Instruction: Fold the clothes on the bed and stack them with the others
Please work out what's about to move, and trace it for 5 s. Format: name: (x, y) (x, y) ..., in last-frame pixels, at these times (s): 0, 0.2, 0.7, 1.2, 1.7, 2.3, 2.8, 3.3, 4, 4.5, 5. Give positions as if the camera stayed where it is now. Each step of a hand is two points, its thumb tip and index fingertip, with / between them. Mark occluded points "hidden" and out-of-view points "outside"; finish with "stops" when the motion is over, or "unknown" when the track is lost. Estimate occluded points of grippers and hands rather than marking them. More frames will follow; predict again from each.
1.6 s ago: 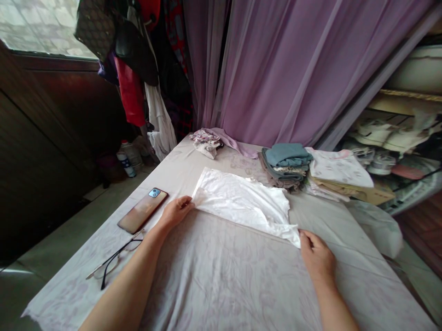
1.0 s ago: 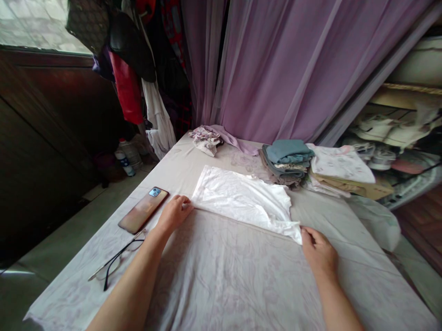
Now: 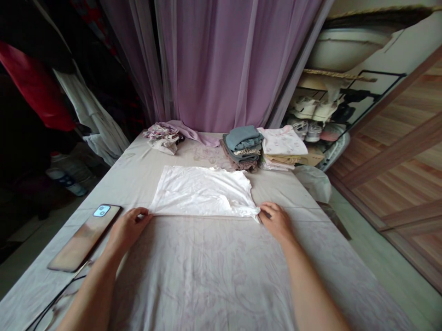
left hand: (152, 215)/(148, 216) (152, 215)/(148, 216) (152, 215)/(149, 215) (149, 215)/(148, 216) (154, 212)/(152, 209) (153, 209)/(151, 202) (163, 201)/(163, 193) (164, 196)/(162, 188) (167, 198)/(170, 191) (186, 207)/(189, 201) (187, 208)/(186, 197)
right hand: (260, 211)/(256, 209) (257, 211)/(253, 209) (248, 207)/(251, 209) (258, 204)/(260, 205) (269, 205)/(263, 203) (251, 224)/(250, 203) (254, 209)/(251, 205) (252, 206)/(253, 196) (255, 205)/(253, 196) (216, 196)/(225, 203) (222, 194)/(221, 194)

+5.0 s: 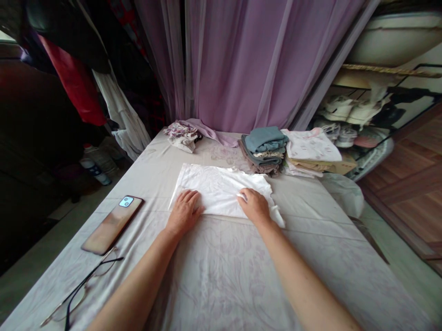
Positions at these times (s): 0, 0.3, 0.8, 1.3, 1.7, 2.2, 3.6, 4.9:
white T-shirt: (224, 191) (224, 191) (225, 191) (227, 191) (225, 190) (225, 195) (224, 206) (225, 205)
left hand: (204, 207)/(203, 195) (184, 193)/(187, 188) (183, 192)/(181, 190) (185, 199)/(187, 200) (180, 211)/(181, 206) (173, 224)/(175, 218) (194, 250)/(200, 222) (165, 248)/(174, 245)
right hand: (240, 195)/(239, 195) (236, 199)/(231, 198) (236, 205)/(230, 200) (231, 200)/(229, 185) (232, 204)/(227, 204) (233, 227)/(231, 228) (214, 252)/(212, 257) (246, 240)/(248, 246)

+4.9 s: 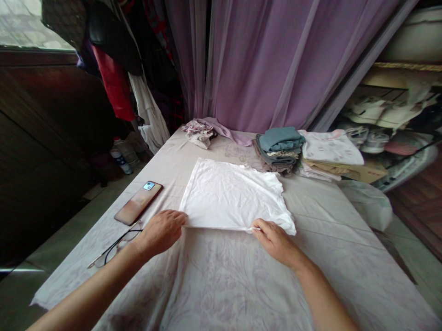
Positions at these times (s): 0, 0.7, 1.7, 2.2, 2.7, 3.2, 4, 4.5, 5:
white T-shirt: (235, 196) (235, 187) stops
left hand: (179, 227)/(187, 226) (195, 183)/(193, 183) (199, 192)/(202, 184) (214, 202)/(215, 190) (215, 200)/(212, 187) (215, 201)/(212, 187) (239, 214)/(243, 207) (257, 223)/(264, 216) (256, 224)/(263, 217)
right hand: (253, 229)/(254, 236) (250, 193)/(249, 194) (253, 195)/(250, 191) (228, 215)/(227, 199) (250, 218)/(245, 209) (288, 214)/(284, 216) (288, 217)/(283, 216) (282, 222)/(282, 224) (280, 218)/(281, 222)

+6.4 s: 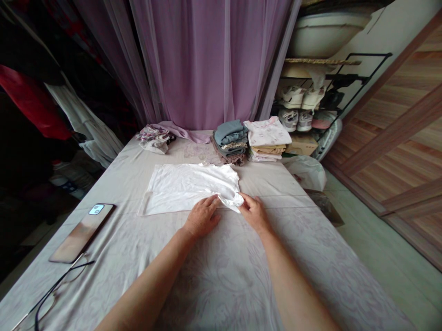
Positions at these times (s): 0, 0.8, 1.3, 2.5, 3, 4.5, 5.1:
left hand: (217, 216)/(223, 200) (227, 202)/(224, 196) (221, 205)/(225, 194) (221, 192)/(222, 193) (218, 196)/(221, 187) (219, 206)/(221, 208) (219, 210)/(220, 208)
right hand: (238, 202)/(235, 195) (240, 191)/(239, 191) (243, 190)/(243, 185) (242, 200)/(242, 204) (243, 207)/(247, 207) (244, 208)/(239, 207) (231, 210)/(226, 202)

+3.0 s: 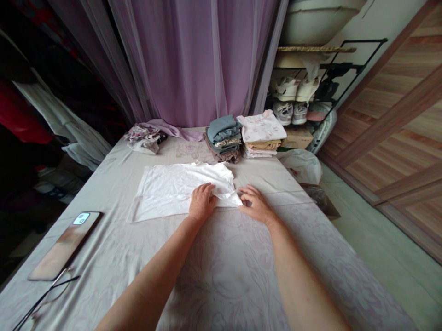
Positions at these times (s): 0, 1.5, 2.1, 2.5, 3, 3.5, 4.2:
left hand: (212, 197)/(215, 187) (214, 208)/(215, 210) (214, 212)/(215, 210) (217, 214)/(218, 197) (225, 208)/(218, 193) (217, 201)/(218, 193) (216, 203)/(218, 193)
right hand: (239, 207)/(243, 207) (240, 208)/(235, 208) (226, 211)/(221, 203) (231, 204)/(225, 198) (226, 202)/(225, 196) (233, 204)/(233, 194) (226, 192)/(218, 190)

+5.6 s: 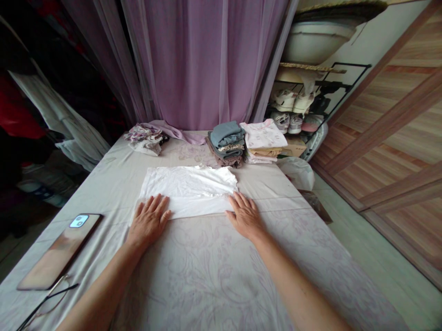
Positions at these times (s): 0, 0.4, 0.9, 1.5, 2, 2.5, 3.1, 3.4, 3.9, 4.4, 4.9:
left hand: (168, 212)/(166, 199) (160, 214)/(157, 202) (144, 206)/(140, 206) (141, 203)/(134, 195) (147, 201)/(147, 192) (167, 207)/(162, 195) (168, 208)/(163, 195) unknown
right hand: (228, 211)/(228, 198) (228, 211)/(228, 198) (228, 210)/(228, 198) (228, 211)/(228, 198) (229, 210)/(228, 198) (230, 209)/(230, 196) (195, 218)/(192, 204) (204, 216)/(204, 201) (216, 214)/(216, 200) (220, 212)/(215, 205) (233, 174)/(232, 170)

